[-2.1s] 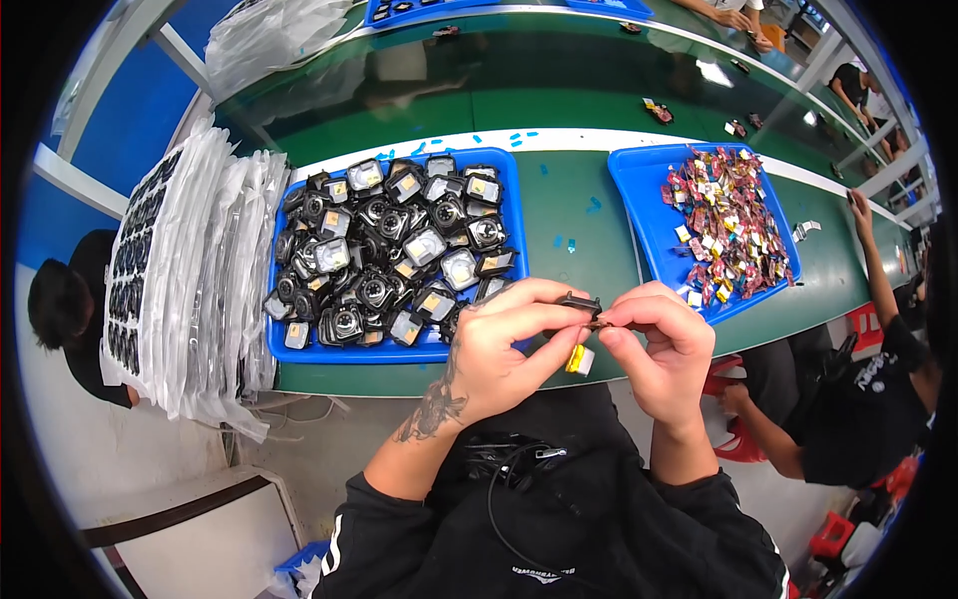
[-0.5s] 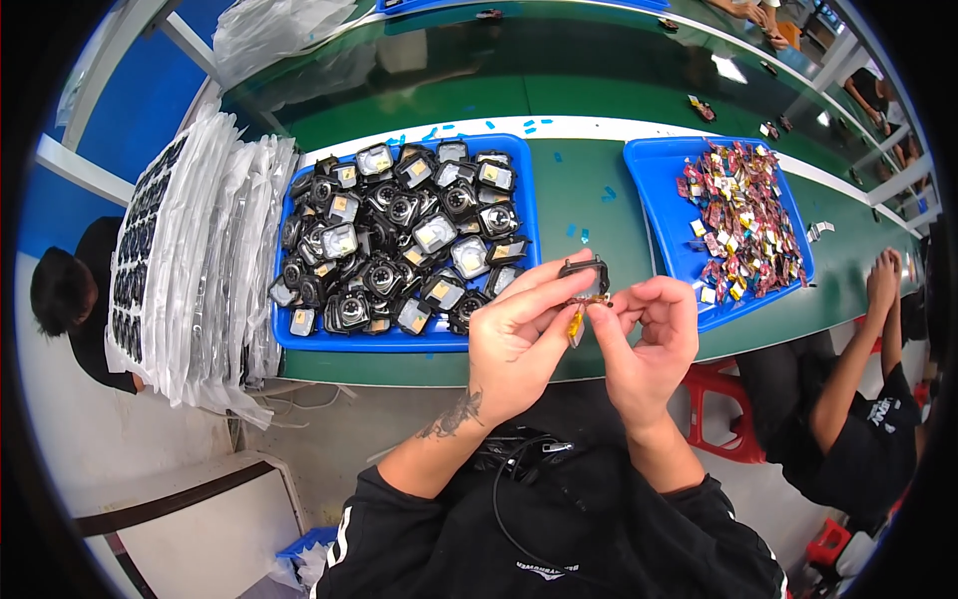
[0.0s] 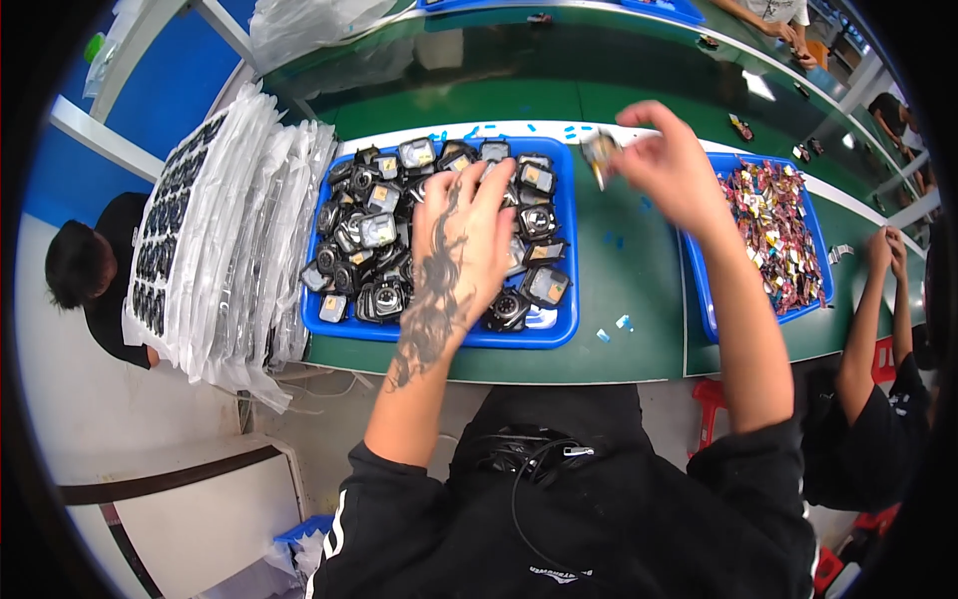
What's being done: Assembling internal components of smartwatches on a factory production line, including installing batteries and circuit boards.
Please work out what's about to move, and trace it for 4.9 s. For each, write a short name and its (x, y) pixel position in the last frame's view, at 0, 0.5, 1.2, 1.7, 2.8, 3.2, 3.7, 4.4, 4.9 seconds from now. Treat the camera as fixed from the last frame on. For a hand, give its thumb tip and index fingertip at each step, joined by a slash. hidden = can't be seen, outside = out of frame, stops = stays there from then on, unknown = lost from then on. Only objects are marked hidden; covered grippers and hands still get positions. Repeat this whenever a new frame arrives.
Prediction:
black watch case with circuit board and battery: (600, 150) (616, 93) (677, 97) stops
black watch case: hidden hidden (571, 284) (567, 280) (622, 275) (596, 259) (582, 256) (613, 302) (603, 273)
red circuit board with battery: hidden hidden hidden hidden (661, 292) (633, 284) (618, 277) (632, 312) (614, 298)
left hand: (514, 219)/(511, 173) (505, 194)/(509, 183) (540, 254)/(584, 267) (578, 284)/(587, 256) (649, 307)/(649, 295) (629, 289)/(637, 288) (612, 281)/(624, 283) (625, 303)/(646, 292) (605, 279)/(612, 240)
right hand: (616, 166)/(624, 132) (617, 95)/(632, 91) (740, 175)/(745, 178) (748, 212)/(754, 210) (665, 293)/(679, 284) (661, 306)/(674, 302) (650, 267)/(647, 246) (647, 306)/(638, 296) (624, 301)/(621, 282)

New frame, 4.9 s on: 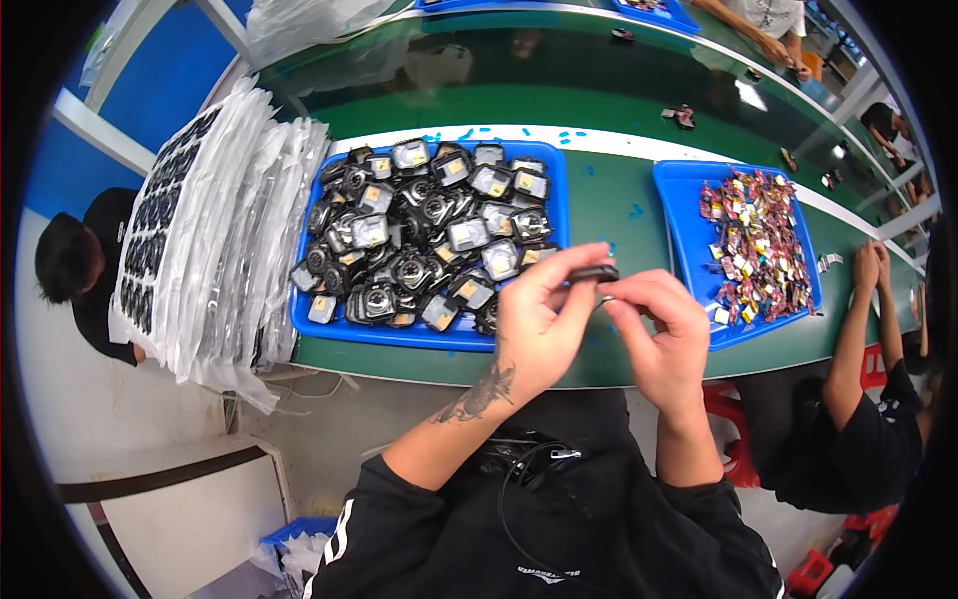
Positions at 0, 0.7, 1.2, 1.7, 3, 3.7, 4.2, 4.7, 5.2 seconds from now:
black watch case: (593, 276) (606, 271) (611, 269) (608, 265) (606, 285) (596, 293) (581, 111) (611, 82) (682, 115)
red circuit board with battery: (603, 301) (600, 297) (605, 293) (626, 300) (619, 310) (593, 297) (577, 106) (606, 81) (678, 112)
black watch case: hidden hidden hidden hidden hidden hidden hidden (478, 247) (513, 263)
left hand: (594, 282)/(602, 243) (590, 303)/(599, 255) (591, 305)/(599, 258) (593, 298)/(595, 243) (583, 329)/(610, 292) (586, 317)/(579, 248) (466, 231)/(452, 197) (486, 249)/(480, 244) (503, 250)/(499, 239)
right hand: (613, 304)/(610, 285) (608, 294)/(613, 283) (605, 295)/(612, 285) (638, 299)/(663, 272) (612, 310)/(621, 308) (597, 307)/(624, 285) (601, 119)/(610, 106) (609, 95)/(626, 91) (726, 224)/(729, 219)

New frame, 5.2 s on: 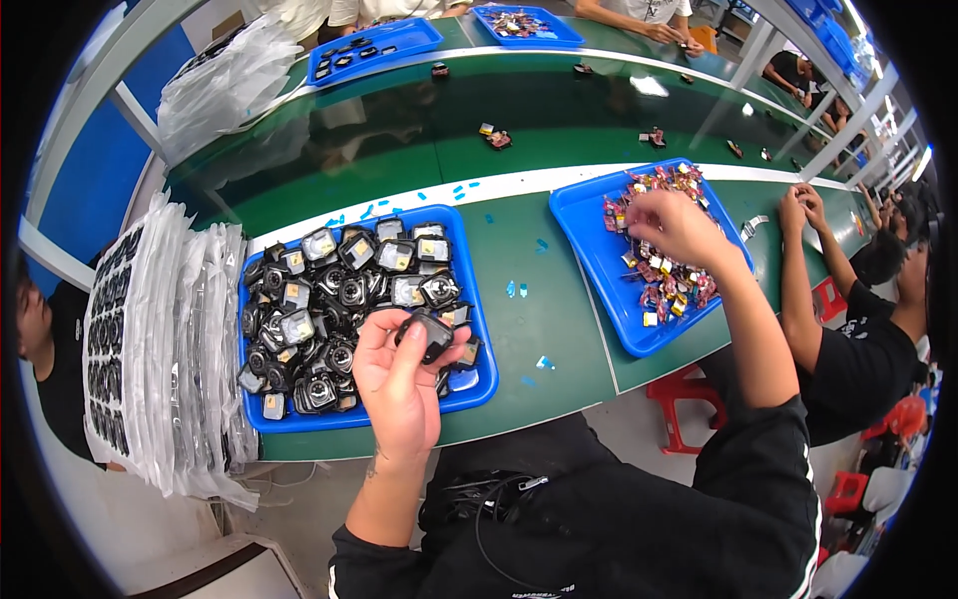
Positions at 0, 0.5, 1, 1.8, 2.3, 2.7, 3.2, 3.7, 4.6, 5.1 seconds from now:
black watch case: (427, 334) (473, 334) (498, 346) (480, 339) (480, 337) (484, 336) (482, 345) (476, 329) (492, 328) (501, 338)
red circuit board with battery: hidden (656, 281) (564, 353) (528, 379) (533, 361) (527, 361) (521, 351) (487, 355) (489, 354) (503, 377)
left hand: (415, 325)/(409, 315) (482, 321)/(476, 287) (549, 354)/(550, 316) (526, 353)/(521, 351) (528, 350)/(525, 344) (526, 347)/(528, 346) (521, 351)/(527, 332) (487, 337)/(467, 277) (500, 347)/(498, 302) (495, 352)/(498, 306)
right hand: (634, 231)/(636, 224) (663, 256)/(660, 253) (566, 316)/(558, 317) (546, 332)/(546, 341) (540, 304)/(550, 294) (542, 341)/(530, 325) (541, 340)/(534, 326) (516, 338)/(509, 323) (515, 334)/(516, 325) (517, 340)/(538, 322)

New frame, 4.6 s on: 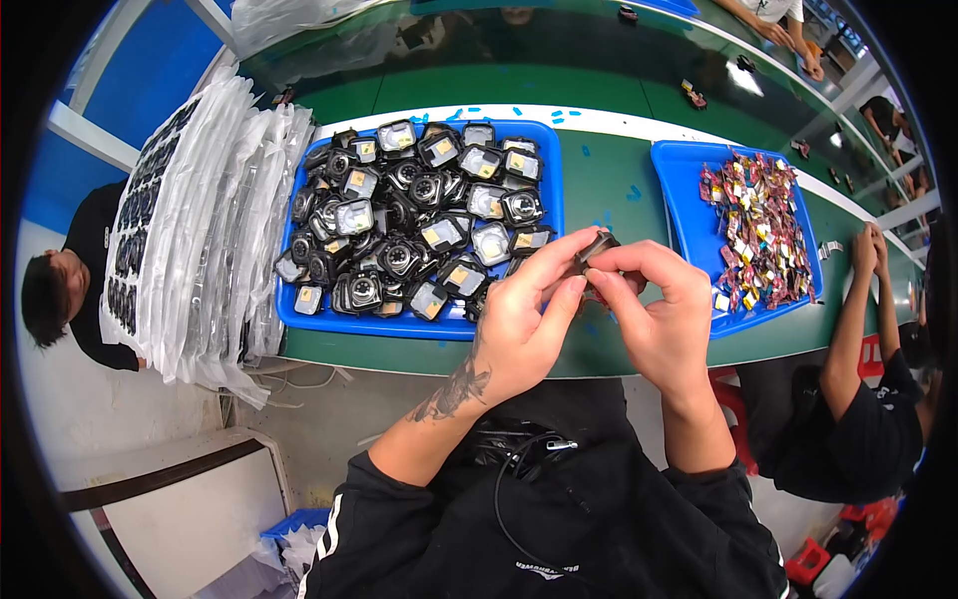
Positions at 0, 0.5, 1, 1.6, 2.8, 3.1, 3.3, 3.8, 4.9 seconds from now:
black watch case: (594, 250) (601, 264) (620, 265) (617, 313) (678, 46) (633, 59) (762, 107) stops
red circuit board with battery: (587, 279) (592, 310) (631, 300) (626, 309) (596, 87) (592, 92) (653, 97) stops
black watch case: hidden hidden hidden hidden hidden hidden hidden (549, 256) (549, 284)
left hand: (578, 282)/(586, 234) (574, 286)/(588, 236) (600, 293)/(640, 272) (611, 323)/(619, 313) (530, 228)/(532, 192) (514, 237)/(532, 195) (513, 225)/(524, 159) (523, 252)/(555, 218) (548, 273)/(545, 251)
right hand: (598, 273)/(602, 263) (598, 279)/(628, 265) (644, 299)/(645, 282) (640, 321)/(646, 301) (607, 87)/(615, 79) (596, 98)/(617, 89) (621, 79)/(635, 78) (725, 204)/(730, 197) (709, 200)/(712, 195)

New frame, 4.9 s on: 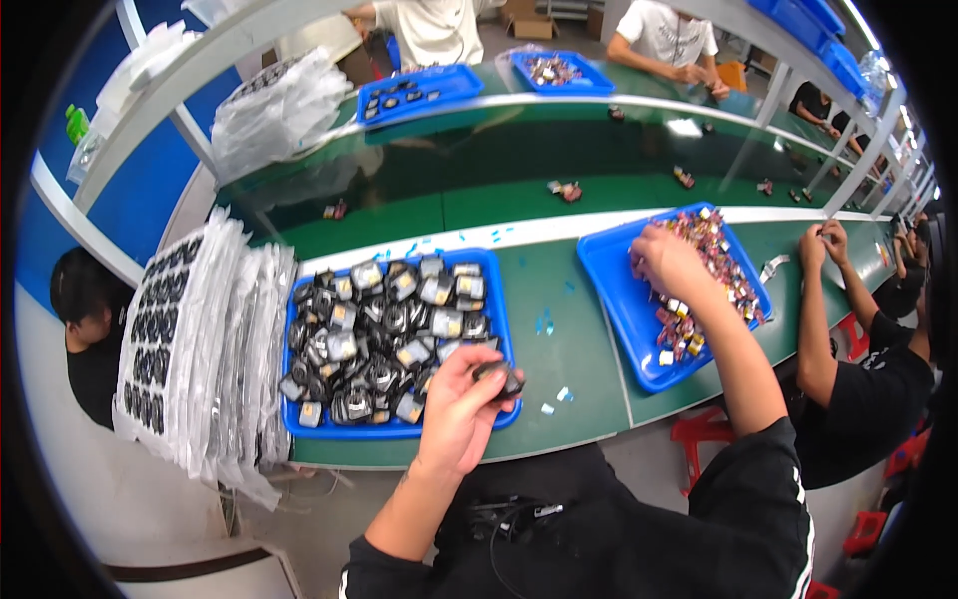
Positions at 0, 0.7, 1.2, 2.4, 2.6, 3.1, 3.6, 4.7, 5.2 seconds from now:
black watch case: (498, 380) (496, 374) (504, 360) (586, 393) (586, 406) (564, 362) (561, 365) (559, 371) (544, 404)
red circuit board with battery: hidden hidden (705, 279) (636, 375) (632, 379) (616, 380) (600, 391) (597, 415) (570, 454)
left hand: (496, 372)/(492, 355) (490, 371)/(501, 358) (513, 374)/(519, 367) (615, 386)/(614, 385) (604, 396)/(611, 394) (612, 401)/(601, 373) (600, 403)/(596, 372) (588, 392)/(592, 381) (562, 439)/(569, 416)
right hand: (642, 269)/(644, 264) (686, 242)/(683, 235) (710, 272)/(701, 263) (656, 360)/(646, 348) (658, 356)/(644, 340) (626, 368)/(622, 355) (612, 381)/(602, 382) (612, 386)/(596, 386) (569, 449)/(560, 442)

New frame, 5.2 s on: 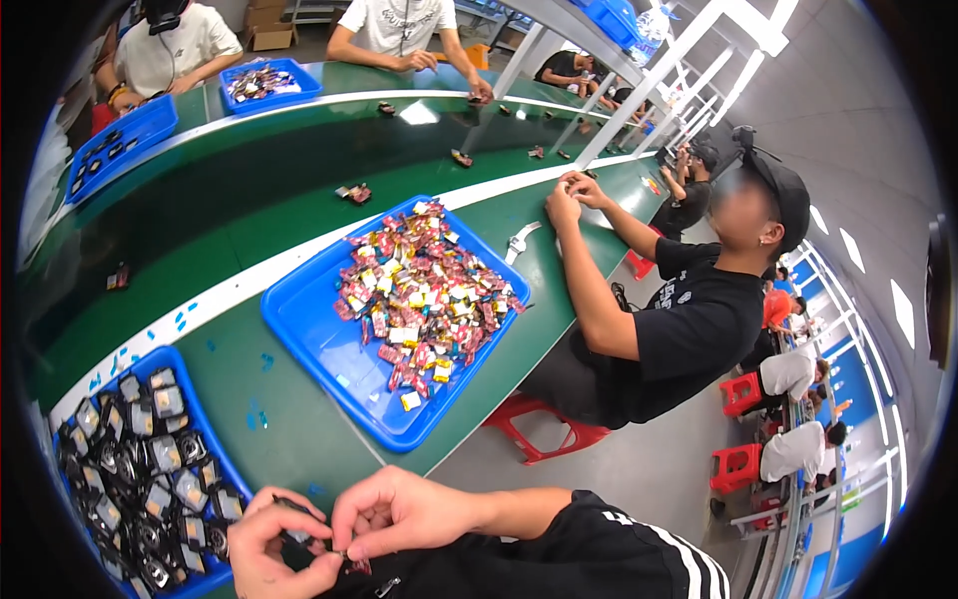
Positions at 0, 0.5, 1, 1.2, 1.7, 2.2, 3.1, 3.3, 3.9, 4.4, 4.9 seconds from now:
black watch case: (295, 527) (259, 503) (268, 463) (267, 484) (255, 456) (257, 461) (264, 470) (279, 491) (230, 457) (251, 469) (236, 487)
red circuit board with battery: (358, 563) (341, 529) (326, 493) (299, 501) (279, 488) (284, 501) (273, 501) (289, 525) (268, 479) (282, 495) (267, 504)
left hand: (337, 553)/(328, 530) (292, 528)/(249, 459) (274, 493)/(245, 428) (270, 513)/(247, 454) (257, 488)/(234, 428) (269, 501)/(243, 442) (271, 505)/(253, 452) (275, 513)/(264, 462) (223, 487)/(208, 437) (275, 511)/(261, 471) (260, 510)/(254, 491)
right hand: (354, 555)/(340, 551) (342, 537)/(325, 531) (349, 502)/(333, 492) (328, 526)/(302, 517) (279, 476)/(272, 471) (270, 488)/(264, 487) (279, 498)/(277, 491) (272, 491)/(270, 459) (285, 447)/(265, 412) (295, 499)/(285, 481) (276, 492)/(267, 488)

